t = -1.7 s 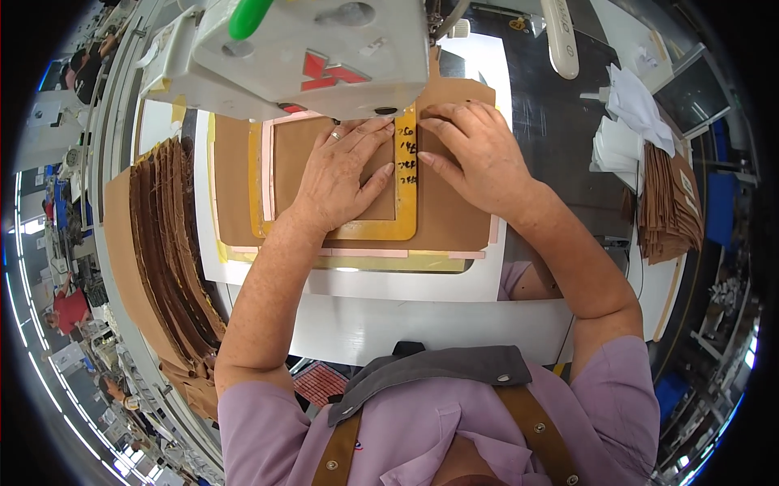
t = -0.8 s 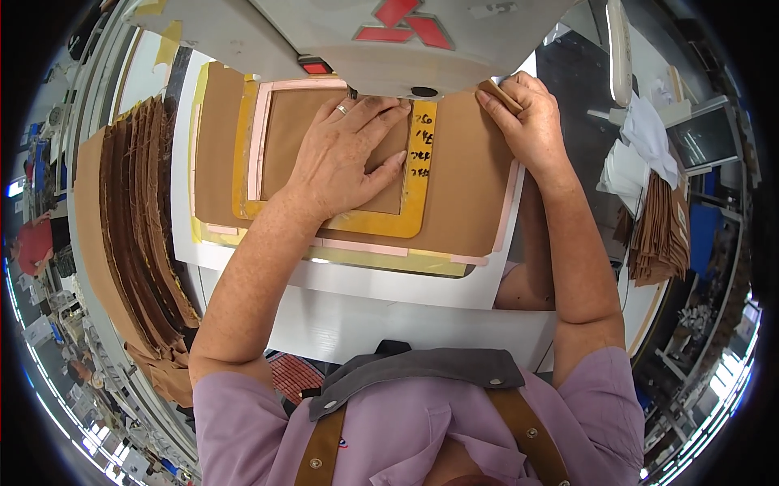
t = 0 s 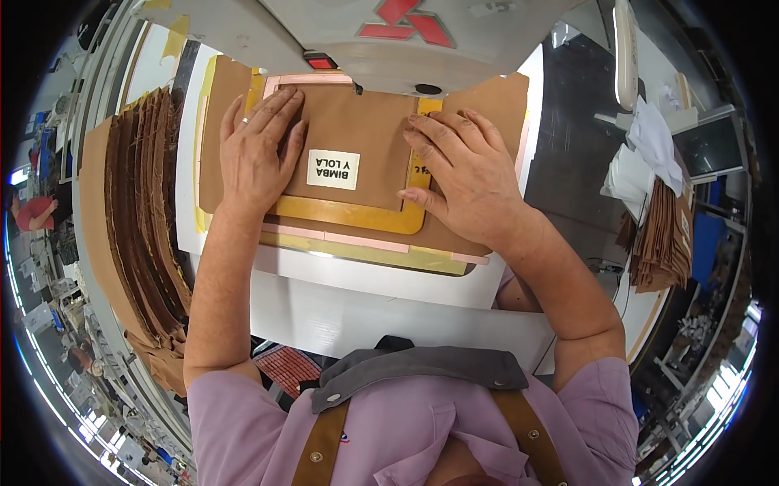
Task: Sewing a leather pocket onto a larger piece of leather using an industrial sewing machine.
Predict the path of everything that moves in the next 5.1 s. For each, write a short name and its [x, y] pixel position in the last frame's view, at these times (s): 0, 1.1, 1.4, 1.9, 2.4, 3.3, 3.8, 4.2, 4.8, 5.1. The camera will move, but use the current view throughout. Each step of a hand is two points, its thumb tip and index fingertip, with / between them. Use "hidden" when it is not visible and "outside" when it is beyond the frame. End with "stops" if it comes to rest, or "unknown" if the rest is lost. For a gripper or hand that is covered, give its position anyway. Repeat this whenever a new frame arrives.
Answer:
left hand: [299, 123]/[298, 93] [376, 146]/[388, 103] [257, 81]/[250, 69] [229, 82]/[216, 85] [227, 80]/[214, 85] [224, 83]/[213, 86] [389, 116]/[404, 98] [401, 137]/[415, 96] [391, 168]/[410, 129] [398, 169]/[411, 119]
right hand: [407, 193]/[416, 138] [425, 212]/[429, 152] [430, 206]/[434, 151] [430, 204]/[432, 148] [430, 205]/[432, 152] [428, 208]/[429, 151] [426, 209]/[428, 153] [426, 214]/[426, 161] [414, 239]/[409, 214] [408, 240]/[405, 209]

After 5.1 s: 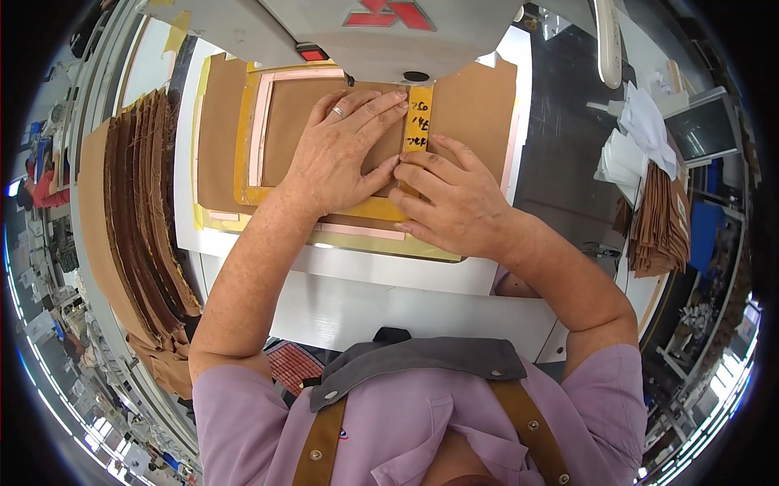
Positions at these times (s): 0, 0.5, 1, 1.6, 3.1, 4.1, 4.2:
large brown leather panel: [355, 139] [357, 139] [359, 132] [363, 103] [349, 110] [478, 60] [478, 60]
brown leather pocket with white label: [333, 136] [335, 136] [335, 128] [336, 99] [460, 52] stops
left hand: [392, 159]/[403, 110] [389, 144]/[402, 106] [391, 142]/[403, 100] [379, 158]/[392, 121] [334, 180]/[309, 137] [305, 146]/[265, 111] [292, 135]/[256, 109]
right hand: [405, 229]/[400, 198] [393, 231]/[397, 198] [393, 215]/[398, 189] [394, 187]/[397, 153] [423, 122]/[423, 85] [541, 106]/[577, 96] [549, 110]/[580, 100]

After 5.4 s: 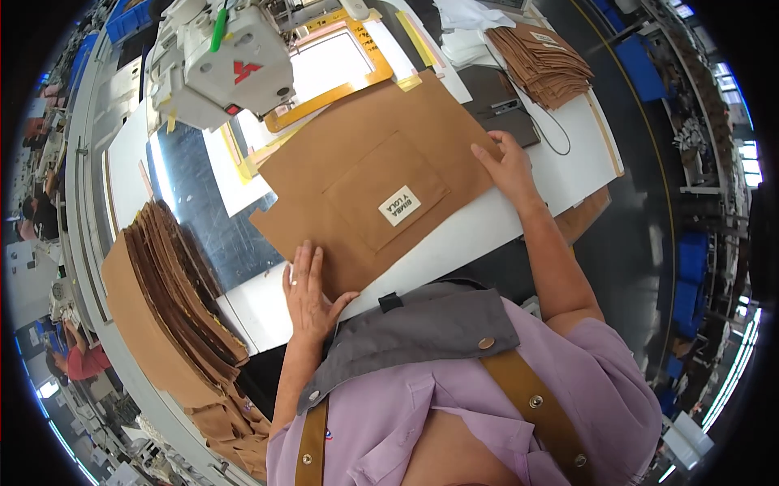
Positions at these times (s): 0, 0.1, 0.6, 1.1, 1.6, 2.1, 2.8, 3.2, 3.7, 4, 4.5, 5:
large brown leather panel: [375, 176] [378, 177] [372, 181] [571, 151] [571, 159] [570, 151] stops
brown leather pocket with white label: [387, 191] [388, 190] [386, 195] [574, 162] [577, 170] [578, 163] stops
small white backing patch: hidden hidden hidden hidden hidden hidden [452, 50] [422, 68] hidden hidden hidden hidden
left hand: [357, 293]/[317, 250] [364, 290]/[323, 246] [353, 287]/[349, 273] [497, 220]/[506, 211] [509, 241]/[520, 199] [389, 255]/[371, 223] [335, 235]/[327, 213] [344, 166]/[340, 152] [313, 134]/[310, 137] [341, 157]/[333, 135] [358, 144]/[315, 111] [351, 145]/[300, 116]
right hand: [473, 148]/[486, 135] [472, 144]/[486, 134] [461, 133]/[465, 125] [640, 145]/[636, 136] [565, 161]/[574, 140] [576, 119]/[580, 108] [462, 49]/[463, 51] [438, 68]/[439, 68] [372, 146]/[372, 111] [360, 146]/[363, 105] [354, 142]/[362, 99] [354, 145]/[360, 102]

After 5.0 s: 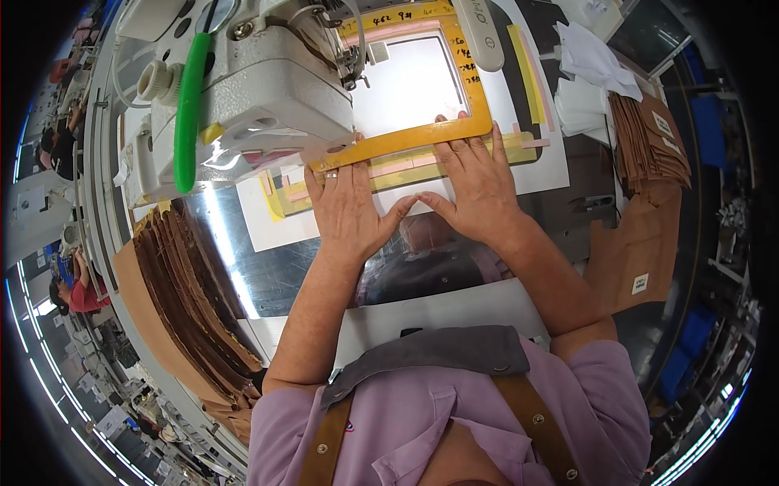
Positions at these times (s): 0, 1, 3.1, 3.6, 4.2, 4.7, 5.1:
large brown leather panel: [152, 322] [152, 322] [415, 288] [413, 273] [427, 225] [405, 120] [403, 106]
left hand: [415, 197]/[358, 138] [304, 200]/[247, 185] [291, 280]/[285, 276] [322, 223]/[319, 219] [310, 164]/[303, 160] [270, 134]/[265, 126] [247, 171]/[241, 162]
right hand: [419, 195]/[438, 137] [465, 140]/[502, 105] [542, 219]/[540, 201] [466, 232]/[466, 202] [490, 122]/[509, 129] [451, 16]/[457, 19] outside

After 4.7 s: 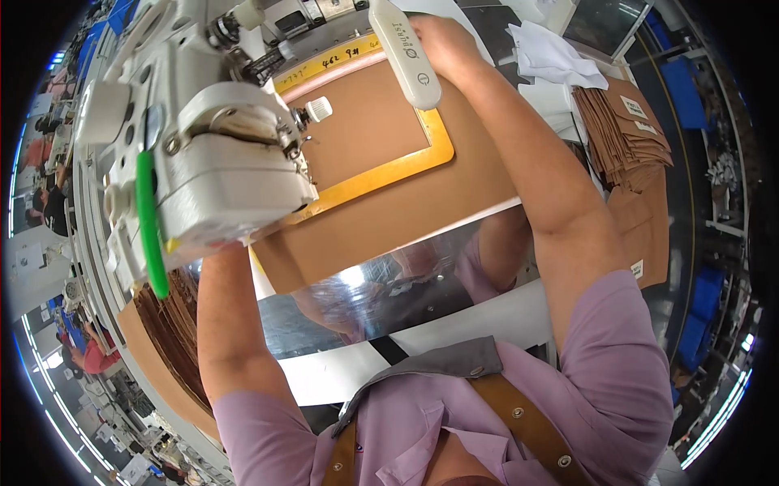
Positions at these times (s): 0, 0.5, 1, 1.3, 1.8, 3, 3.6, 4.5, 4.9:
large brown leather panel: [377, 152] [374, 137] [384, 130] [376, 128] [364, 151] [355, 125] [363, 119] [369, 120] [369, 120]
left hand: [250, 181]/[244, 174] [234, 220]/[227, 211] [309, 251]/[272, 214] [306, 250]/[267, 215] [330, 255]/[279, 222] [304, 249]/[267, 223] [302, 251]/[268, 224] [285, 258]/[257, 235] [359, 270]/[343, 243]
right hand: [405, 40]/[413, 41] [417, 9]/[422, 4] [475, 177]/[484, 132] [470, 175]/[477, 131] [488, 176]/[491, 133] [479, 173]/[483, 138] [485, 175]/[489, 139] [605, 113]/[610, 105] [651, 129]/[653, 131]

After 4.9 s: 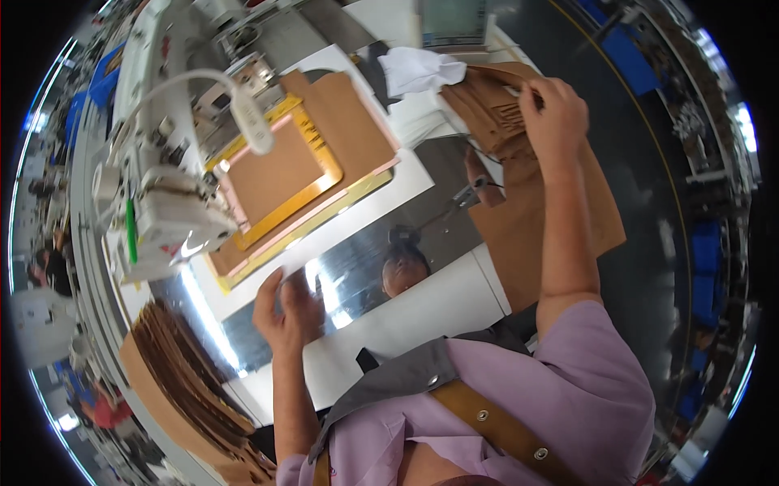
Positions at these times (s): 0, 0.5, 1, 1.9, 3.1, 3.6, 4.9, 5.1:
brown leather pocket with white label: [509, 83] [349, 226] [298, 180] [280, 178] stops
left hand: [290, 284]/[278, 265] [334, 229]/[323, 211] [226, 219]/[217, 209] [247, 189]/[239, 176] [249, 202]/[237, 180] [249, 203]/[241, 180] [280, 244]/[260, 223] [280, 240]/[258, 224]
right hand: [522, 90]/[525, 89] [321, 204]/[325, 189] [264, 158]/[271, 153] [267, 147]/[271, 143] [295, 160]/[305, 127] [295, 167]/[296, 129] [259, 209]/[238, 173] [254, 207]/[238, 177]

